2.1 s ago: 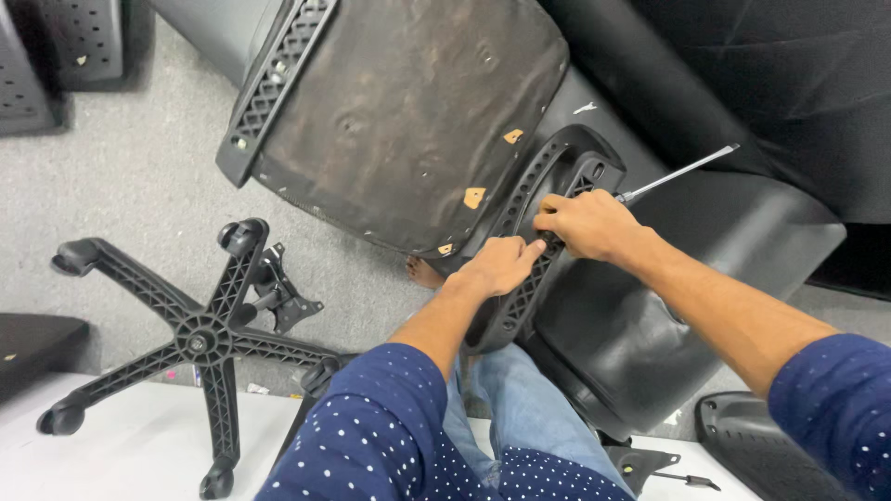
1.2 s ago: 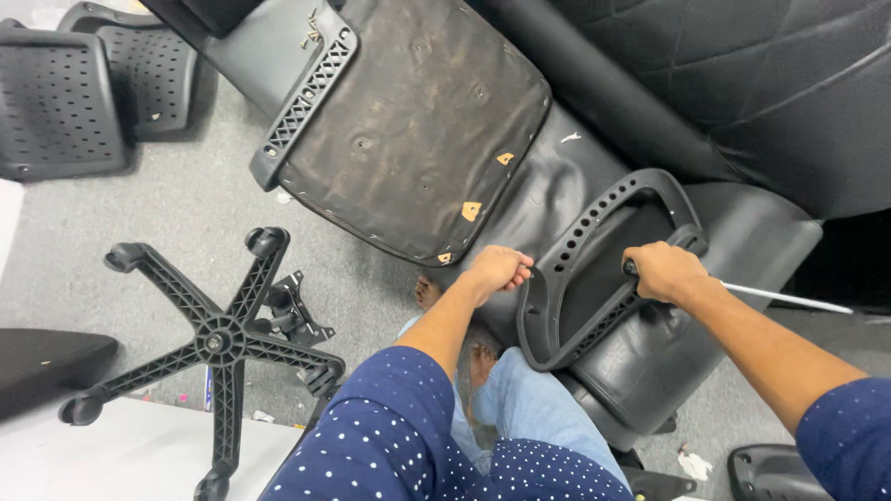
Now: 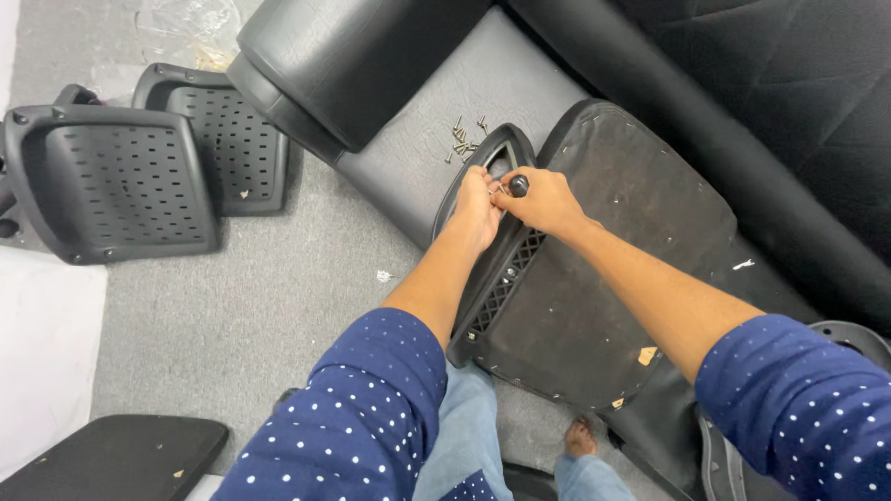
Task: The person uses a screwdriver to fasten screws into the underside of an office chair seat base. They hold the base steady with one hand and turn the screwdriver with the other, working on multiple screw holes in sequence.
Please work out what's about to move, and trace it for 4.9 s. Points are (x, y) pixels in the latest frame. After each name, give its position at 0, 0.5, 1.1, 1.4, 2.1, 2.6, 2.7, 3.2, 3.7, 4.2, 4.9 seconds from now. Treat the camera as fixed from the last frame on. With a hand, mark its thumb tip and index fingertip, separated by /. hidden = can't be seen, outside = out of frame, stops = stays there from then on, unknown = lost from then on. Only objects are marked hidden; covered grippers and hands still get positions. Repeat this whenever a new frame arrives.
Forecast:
black-handled screwdriver: (519, 186) (567, 206) (583, 262) (581, 295) (665, 375) (747, 337) (746, 340) (718, 218) (652, 258) (584, 288) (617, 329)
chair seat with attached armrest: (592, 264) (592, 264) (598, 243) (584, 248) (610, 282) (586, 280) (584, 274) (581, 255) (540, 241) (568, 232) (549, 228)
left hand: (480, 169)/(490, 173) (485, 136)/(487, 148) (498, 250)/(478, 246) (504, 273)/(466, 268) (497, 270)/(494, 280) (476, 274)/(480, 283) (476, 270)/(480, 279) (454, 288)/(464, 301) (518, 324)/(507, 338) (534, 338)/(512, 322) (558, 358)/(539, 331)
right hand: (494, 196)/(503, 188) (515, 153)/(523, 147) (549, 209)/(551, 217) (539, 250)/(543, 255) (609, 311)/(620, 308) (671, 288)/(692, 301) (668, 291)/(688, 297) (678, 243)/(706, 211) (627, 268)/(641, 269) (595, 256)/(594, 269) (622, 330)/(642, 318)

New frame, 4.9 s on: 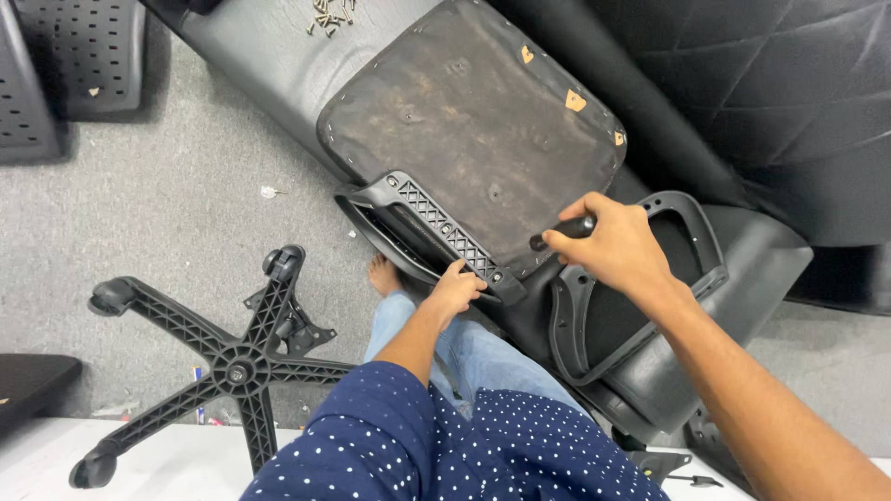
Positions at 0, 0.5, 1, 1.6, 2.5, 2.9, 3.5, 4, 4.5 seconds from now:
black-handled screwdriver: (546, 239) (552, 239) (546, 248) (531, 247) (528, 250) (529, 253) (532, 254) (533, 257) (553, 256)
left hand: (484, 284)/(463, 261) (494, 275)/(495, 275) (496, 265)/(502, 266) (485, 275)/(467, 270) (484, 276)/(466, 267) (486, 275)/(471, 268) (493, 277)/(475, 271) stops
right hand: (551, 239)/(568, 226) (558, 237)/(576, 227) (546, 244)/(562, 238) (524, 235)/(555, 220) (521, 238)/(552, 220) (523, 241)/(555, 228) (527, 243)/(558, 225) (530, 252)/(554, 243) (560, 262)/(563, 239)

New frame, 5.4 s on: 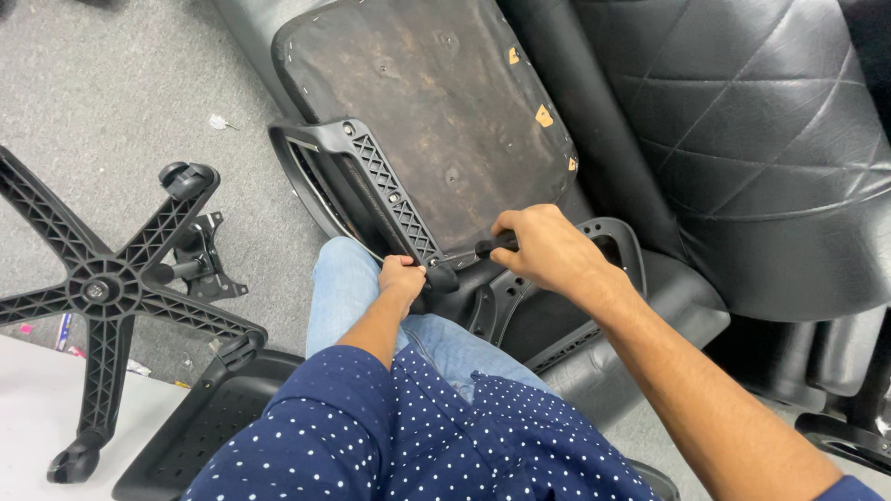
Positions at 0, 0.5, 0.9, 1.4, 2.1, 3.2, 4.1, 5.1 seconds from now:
right hand: (494, 256)/(499, 233) (487, 250)/(519, 234) (493, 255)/(491, 228) (481, 245)/(501, 226) (483, 245)/(504, 229) (482, 236)/(515, 216) (501, 260)/(488, 244) (489, 246)/(497, 225)

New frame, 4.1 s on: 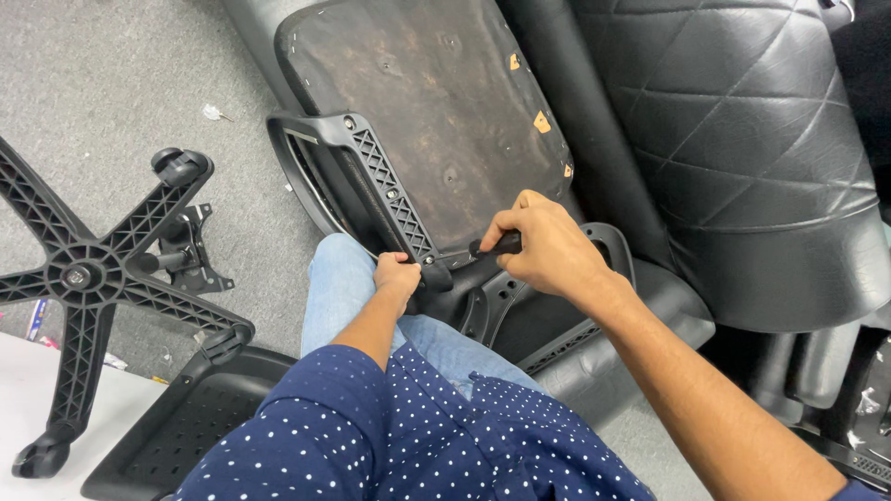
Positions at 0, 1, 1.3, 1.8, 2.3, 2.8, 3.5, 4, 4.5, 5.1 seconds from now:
right hand: (501, 260)/(489, 244) (490, 246)/(499, 226) (483, 242)/(505, 206) (490, 243)/(503, 206) (481, 245)/(496, 207) (489, 245)/(504, 204) (491, 243)/(513, 230) (492, 237)/(529, 214) (489, 248)/(507, 208) (500, 249)/(510, 218)

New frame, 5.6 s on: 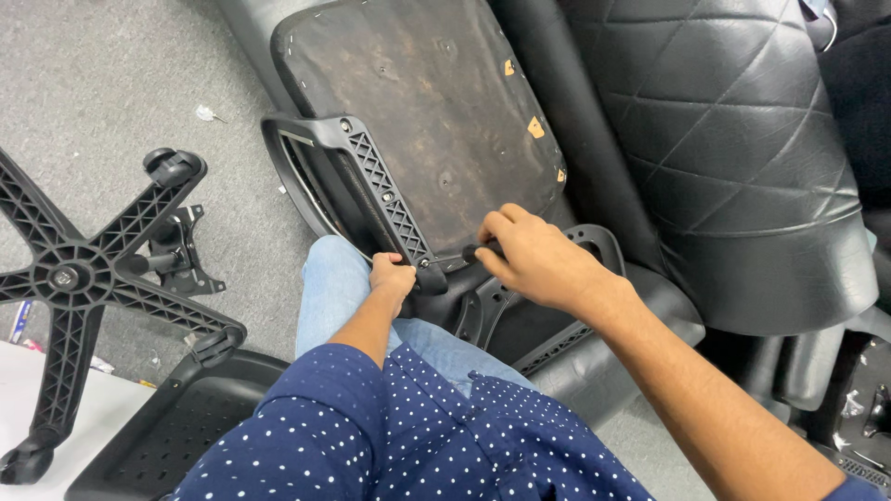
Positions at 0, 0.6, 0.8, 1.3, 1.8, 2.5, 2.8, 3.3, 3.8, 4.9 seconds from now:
right hand: (483, 259)/(488, 237) (494, 256)/(489, 238) (497, 257)/(488, 228) (484, 254)/(477, 225) (497, 260)/(487, 238) (493, 250)/(525, 232) (499, 265)/(503, 237) (493, 260)/(498, 235) (494, 255)/(504, 241) (491, 258)/(497, 232)

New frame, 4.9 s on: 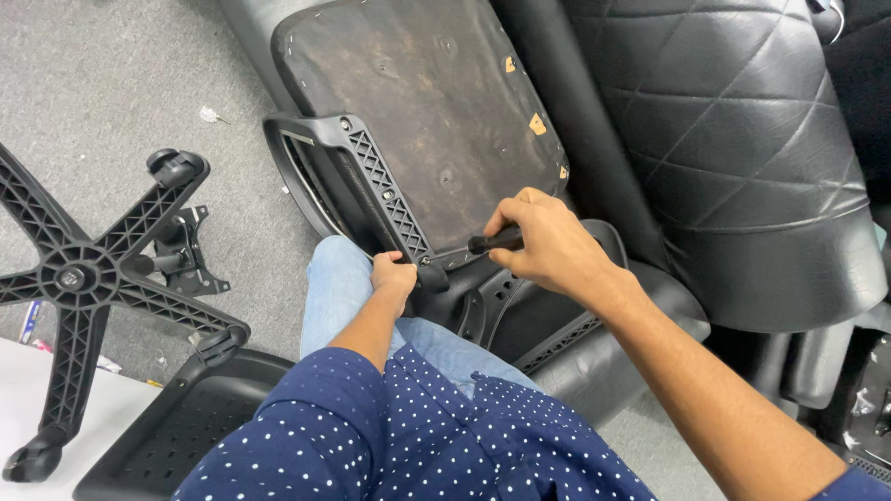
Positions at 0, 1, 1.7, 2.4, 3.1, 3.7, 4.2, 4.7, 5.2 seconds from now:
right hand: (492, 257)/(498, 232) (495, 251)/(511, 233) (499, 256)/(495, 231) (492, 257)/(495, 220) (493, 243)/(516, 223) (495, 241)/(502, 230) (496, 232)/(523, 220) (493, 240)/(522, 225) (493, 249)/(513, 216)

